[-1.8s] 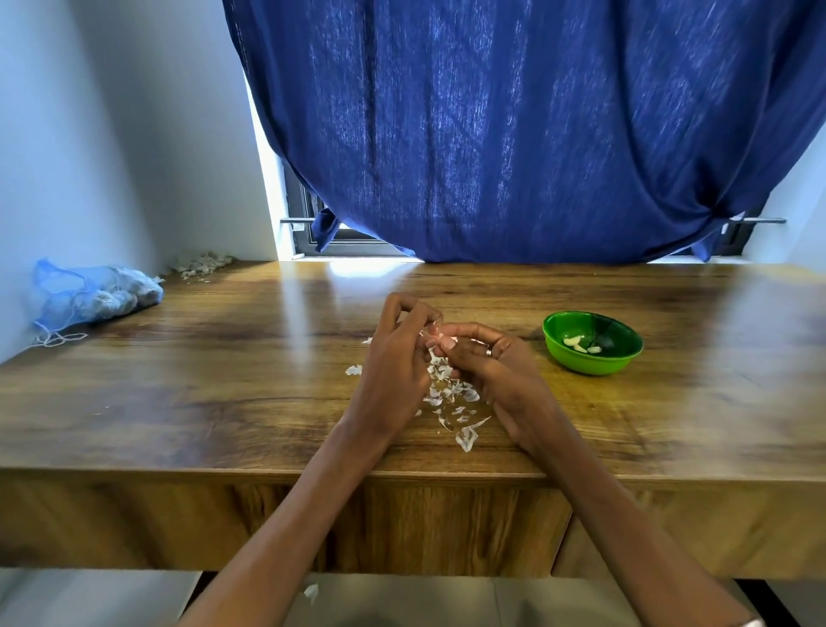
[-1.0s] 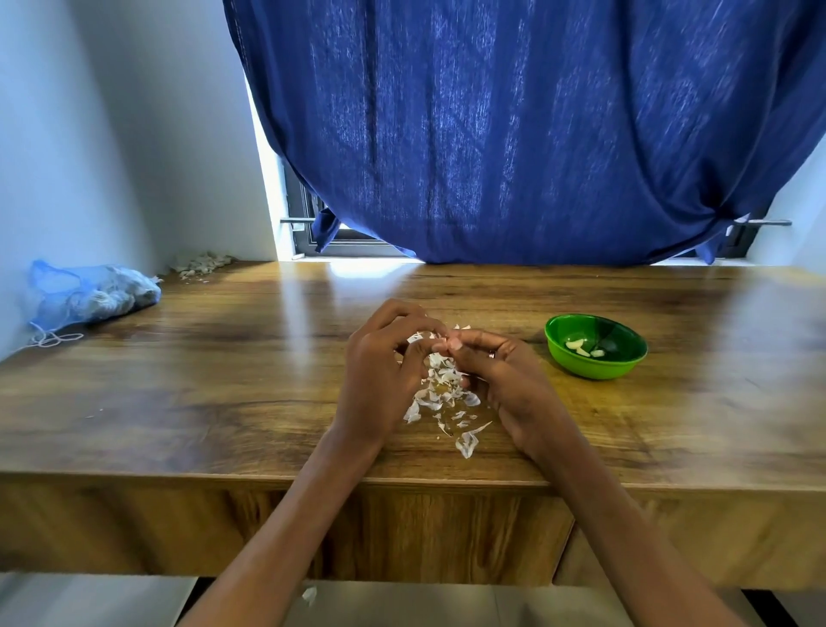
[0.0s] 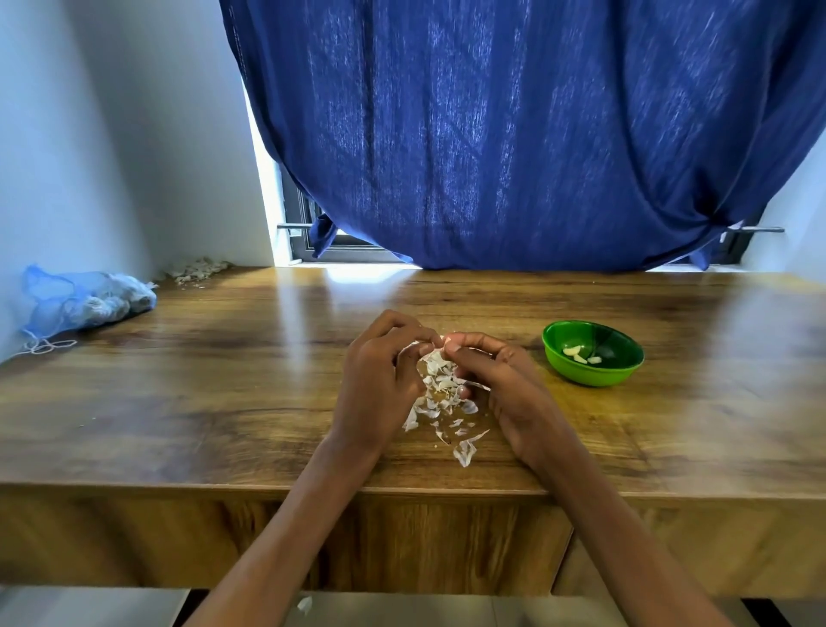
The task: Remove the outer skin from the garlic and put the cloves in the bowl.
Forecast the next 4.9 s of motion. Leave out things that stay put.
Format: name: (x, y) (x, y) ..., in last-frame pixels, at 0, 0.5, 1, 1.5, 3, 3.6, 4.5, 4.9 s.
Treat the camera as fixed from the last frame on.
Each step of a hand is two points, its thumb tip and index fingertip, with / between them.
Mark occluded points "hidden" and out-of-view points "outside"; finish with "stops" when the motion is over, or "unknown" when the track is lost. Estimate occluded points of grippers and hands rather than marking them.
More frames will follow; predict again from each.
small garlic clove: (443, 343) (444, 344) (445, 351) (446, 351) (444, 355) (440, 360) (451, 348) (445, 353)
left hand: (415, 344)/(436, 333) (431, 344)/(439, 333) (426, 353)/(440, 343) (443, 350)/(439, 343) (447, 363)/(446, 354) (433, 362)/(441, 348) (443, 348)/(440, 347) (443, 356)/(437, 354)
right hand: (444, 349)/(439, 344) (446, 347)/(441, 344) (443, 359)/(442, 355) (445, 356)/(436, 349) (436, 372)/(434, 366) (430, 370)/(437, 371) (452, 343)/(442, 349) (447, 358)/(444, 353)

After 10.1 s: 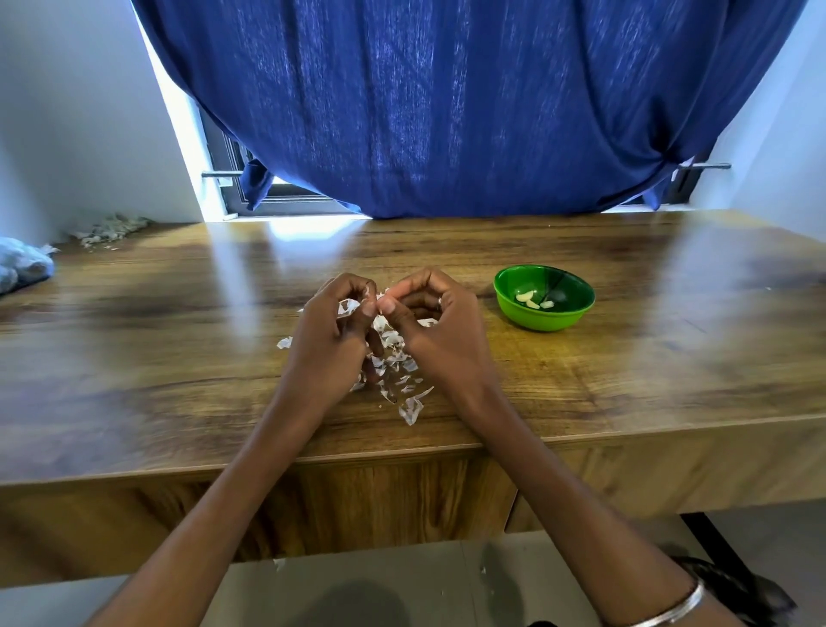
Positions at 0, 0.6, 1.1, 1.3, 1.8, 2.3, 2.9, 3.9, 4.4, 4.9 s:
small garlic clove: (378, 301) (396, 294) (393, 299) (393, 295) (386, 294) (392, 295) (382, 314) (376, 303) (382, 305) (394, 301)
left hand: (371, 301)/(373, 309) (377, 290)/(370, 294) (392, 305)/(385, 289) (387, 297)/(382, 289) (375, 296)/(375, 288) (379, 298)/(383, 293) (376, 328)/(375, 309) (381, 306)/(372, 309) (370, 306)/(374, 310) (351, 307)/(362, 304)
right hand: (380, 305)/(388, 298) (394, 295)/(400, 287) (400, 302)/(396, 288) (398, 300)/(393, 287) (401, 297)/(393, 292) (392, 305)/(396, 293) (385, 323)/(387, 309) (381, 306)/(384, 302) (395, 307)/(387, 297) (406, 301)/(398, 289)

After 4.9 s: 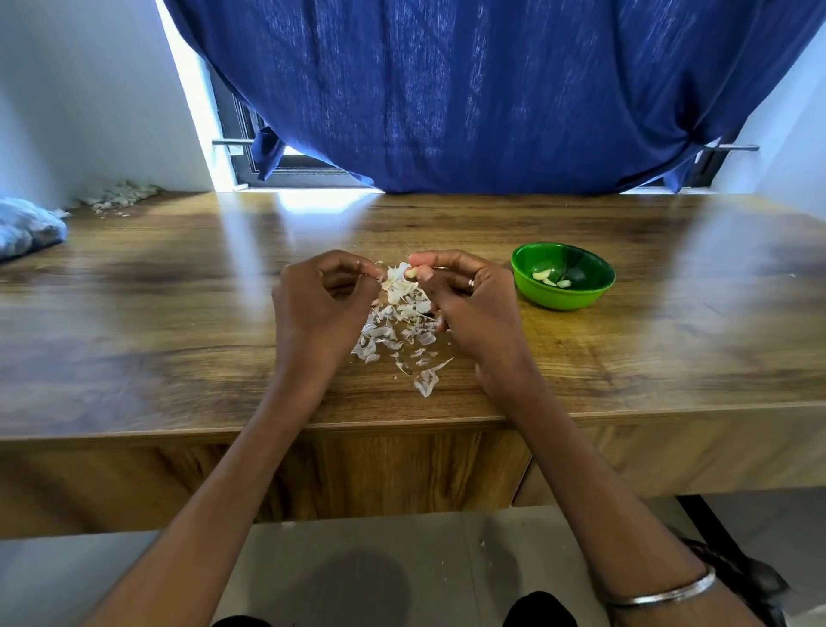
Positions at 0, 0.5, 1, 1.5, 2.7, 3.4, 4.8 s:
small garlic clove: (412, 273) (421, 270) (469, 247) hidden hidden hidden hidden
pale garlic clove: hidden hidden hidden hidden (369, 302) hidden (394, 279)
left hand: (367, 278)/(379, 275) (389, 279)/(395, 282) (404, 295)/(395, 283) (376, 253)/(388, 273) (340, 259)/(346, 263) (341, 310)/(383, 310) (385, 278)/(387, 265)
right hand: (423, 273)/(416, 260) (430, 269)/(424, 258) (478, 243)/(474, 231) (554, 257)/(546, 256) (402, 290)/(401, 283) (445, 267)/(426, 265) (406, 282)/(402, 250)

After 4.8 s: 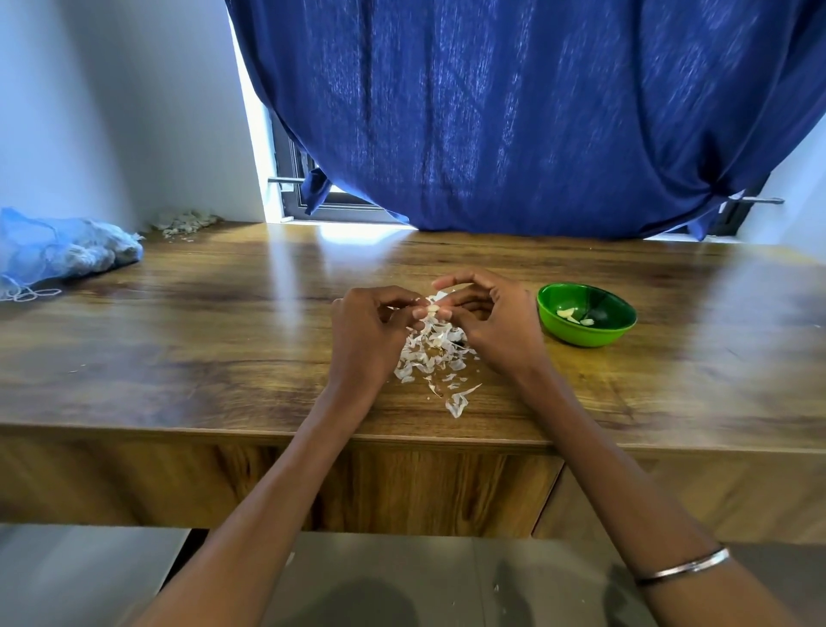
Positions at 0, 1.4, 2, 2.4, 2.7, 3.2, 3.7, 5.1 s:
left hand: (423, 308)/(425, 296) (437, 303)/(435, 297) (432, 315)/(414, 306) (433, 297)/(439, 298) (431, 304)/(428, 294) (433, 316)/(412, 305) (431, 314)/(408, 302) (431, 289)/(425, 284)
right hand: (441, 313)/(439, 284) (435, 323)/(438, 315) (435, 325)/(436, 323) (436, 317)/(437, 314) (434, 319)/(436, 314) (436, 325)/(439, 324) (434, 326)/(439, 324) (442, 307)/(445, 302)

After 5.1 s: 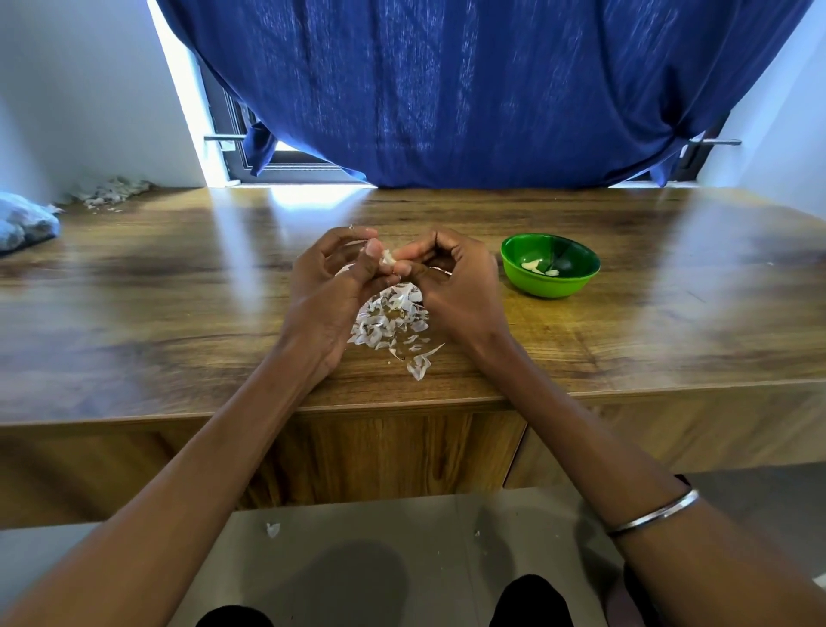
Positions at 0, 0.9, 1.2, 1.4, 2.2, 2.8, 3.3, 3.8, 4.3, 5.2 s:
pale garlic clove: (388, 260) (396, 259) (392, 257) (393, 251) (410, 255) (410, 259) (406, 269) stops
left hand: (384, 245)/(378, 241) (389, 256)/(384, 246) (381, 249)/(380, 234) (380, 248)/(376, 240) (366, 272)/(385, 262) (388, 275)/(398, 249) (405, 264)/(402, 256) (406, 262)/(401, 255) (388, 272)/(417, 254) (367, 261)/(404, 233)
right hand: (399, 264)/(401, 259) (401, 270)/(397, 245) (398, 267)/(394, 250) (399, 262)/(399, 245) (415, 254)/(414, 244) (412, 260)/(414, 254) (412, 263)/(398, 270) (409, 270)/(401, 269) (407, 279)/(399, 283) (399, 284)/(393, 272)

